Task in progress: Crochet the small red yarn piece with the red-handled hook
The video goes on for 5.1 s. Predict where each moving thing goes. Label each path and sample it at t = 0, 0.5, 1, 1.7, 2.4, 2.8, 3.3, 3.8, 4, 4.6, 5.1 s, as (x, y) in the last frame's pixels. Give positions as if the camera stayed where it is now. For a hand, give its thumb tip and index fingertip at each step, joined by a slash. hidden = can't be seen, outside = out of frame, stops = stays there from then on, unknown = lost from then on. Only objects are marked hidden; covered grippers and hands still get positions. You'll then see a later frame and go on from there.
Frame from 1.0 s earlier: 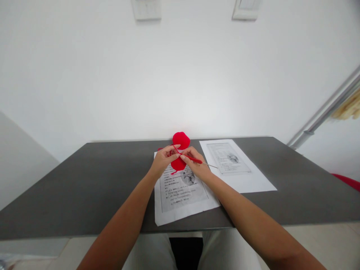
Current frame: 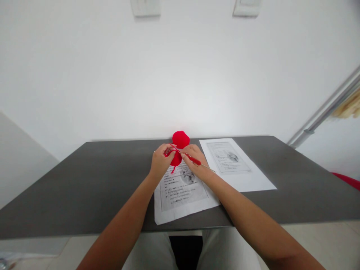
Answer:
small red crocheted piece: (176, 159) (175, 160) (172, 160) (172, 166) (172, 165) (175, 163) stops
red-handled crochet hook: (195, 160) (193, 163) (201, 154) (193, 154) (194, 154) (201, 153) (201, 152) (204, 154) stops
right hand: (182, 154)/(179, 156) (179, 157)/(177, 160) (185, 153)/(181, 154) (190, 147)/(185, 156) (191, 143)/(188, 155) (190, 150)/(187, 154) (190, 149)/(188, 152) (188, 153)/(185, 154) (189, 153)/(185, 155) stops

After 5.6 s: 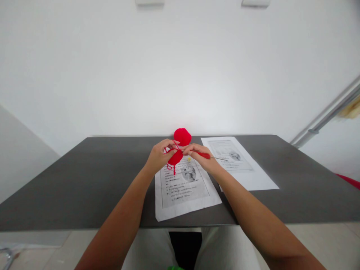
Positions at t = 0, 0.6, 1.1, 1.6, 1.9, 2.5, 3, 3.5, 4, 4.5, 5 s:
small red crocheted piece: (175, 157) (174, 156) (174, 158) (174, 151) (173, 150) (178, 150) (178, 156) (179, 155) (176, 165) (180, 170) (182, 168)
red-handled crochet hook: (204, 155) (199, 159) (202, 151) (195, 161) (196, 167) (197, 167) (195, 165) (193, 166) (197, 157) (198, 155) (198, 153)
left hand: (176, 150)/(179, 147) (174, 151)/(178, 151) (174, 151)/(178, 152) (175, 147)/(177, 145) (175, 148)/(177, 148) (176, 147)/(175, 141) (181, 148)/(177, 134) (183, 147)/(177, 134) (175, 142)/(175, 144) (177, 145)/(175, 148) (162, 144)/(161, 145)
right hand: (187, 152)/(184, 155) (186, 156)/(179, 159) (186, 151)/(183, 152) (185, 157)/(179, 153) (184, 157)/(180, 153) (184, 158)/(180, 154) (184, 156)/(179, 153) (183, 155)/(178, 152) (182, 153)/(180, 157) (181, 156)/(181, 160) unknown

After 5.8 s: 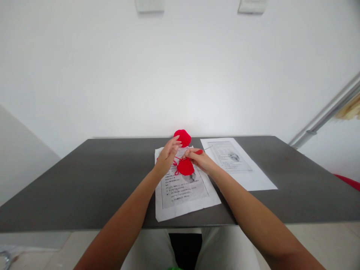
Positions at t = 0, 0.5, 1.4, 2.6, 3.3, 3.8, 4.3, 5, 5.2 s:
small red crocheted piece: (186, 167) (186, 158) (179, 158) (171, 159) (170, 158) (169, 159) (163, 160) (169, 165) (169, 165)
red-handled crochet hook: (198, 152) (203, 149) (192, 166) (198, 153) (199, 150) (200, 151) (200, 154) (205, 154) (205, 154)
left hand: (178, 145)/(180, 139) (179, 145)/(185, 151) (181, 150)/(181, 144) (173, 153)/(175, 149) (177, 155)/(179, 147) (176, 154)/(178, 146) (171, 157)/(175, 150) (176, 166)/(179, 160) (177, 168)/(179, 161)
right hand: (184, 156)/(185, 158) (189, 147)/(190, 151) (183, 157)/(177, 154) (184, 153)/(182, 153) (188, 147)/(185, 148) (188, 148)/(185, 149) (186, 154)/(183, 153) (191, 159)/(188, 159) (191, 159)/(188, 160)

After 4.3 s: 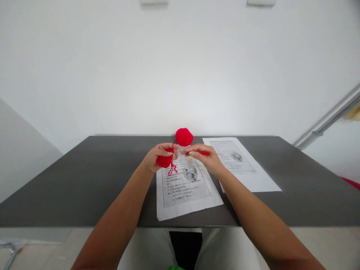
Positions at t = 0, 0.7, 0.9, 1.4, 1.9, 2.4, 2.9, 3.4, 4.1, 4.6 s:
small red crocheted piece: (165, 159) (170, 164) (171, 164) (173, 159) (171, 158) (168, 161) (167, 162) (167, 161) (172, 153) (183, 158)
left hand: (172, 155)/(177, 149) (177, 165)/(180, 159) (178, 167)/(181, 160) (182, 156)/(178, 152) (180, 155)/(179, 146) (175, 158)/(178, 154) (174, 159)/(178, 156) (173, 161)/(176, 157) (181, 151)/(179, 147) (183, 152)/(184, 145)
right hand: (189, 153)/(185, 151) (194, 158)/(191, 158) (193, 158)/(191, 159) (194, 149)/(191, 150) (194, 149)/(190, 149) (192, 157)/(188, 155) (191, 160)/(188, 158) (192, 155)/(189, 155) (189, 156)/(183, 154) (192, 147)/(188, 148)

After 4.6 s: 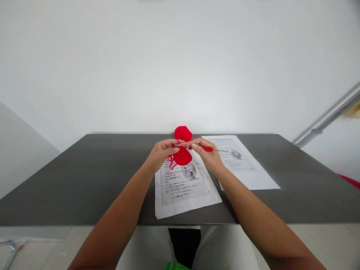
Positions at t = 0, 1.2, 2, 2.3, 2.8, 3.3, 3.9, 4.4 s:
small red crocheted piece: (182, 156) (180, 157) (179, 155) (181, 156) (178, 159) (174, 162) (170, 162) (160, 160)
red-handled crochet hook: (206, 149) (205, 149) (200, 153) (193, 164) (195, 164) (200, 158) stops
left hand: (181, 150)/(183, 143) (183, 151)/(183, 139) (182, 149)/(181, 136) (184, 148)/(182, 138) (182, 152)/(185, 141) (177, 155)/(183, 143) (177, 156)/(183, 143) (168, 152)/(178, 144)
right hand: (191, 145)/(187, 146) (188, 149)/(188, 149) (185, 149)/(184, 150) (183, 153)/(180, 154) (182, 155)/(179, 152) (183, 155)/(180, 154) (184, 154)/(180, 153) (184, 157)/(180, 156)

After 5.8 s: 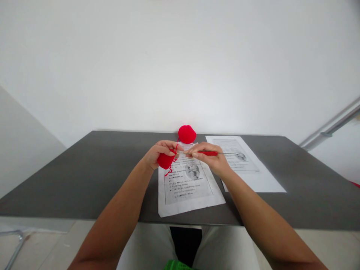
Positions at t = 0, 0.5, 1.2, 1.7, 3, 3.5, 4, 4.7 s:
small red crocheted piece: (166, 159) (176, 160) stops
red-handled crochet hook: (209, 153) (206, 159) (208, 153) (210, 149) (204, 156) (213, 147) (206, 161) (212, 149)
left hand: (173, 155)/(180, 150) (184, 155)/(188, 143) (183, 149)/(185, 142) (183, 150)/(184, 145) (182, 153)/(185, 151) (185, 151)/(186, 145) (184, 151)/(184, 145) (184, 153)/(184, 148)
right hand: (192, 155)/(191, 155) (188, 155)/(185, 154) (191, 150)/(190, 148) (195, 147)/(194, 148) (190, 155)/(189, 157) (196, 147)/(197, 150) (191, 156)/(187, 155) (196, 148)/(195, 149)

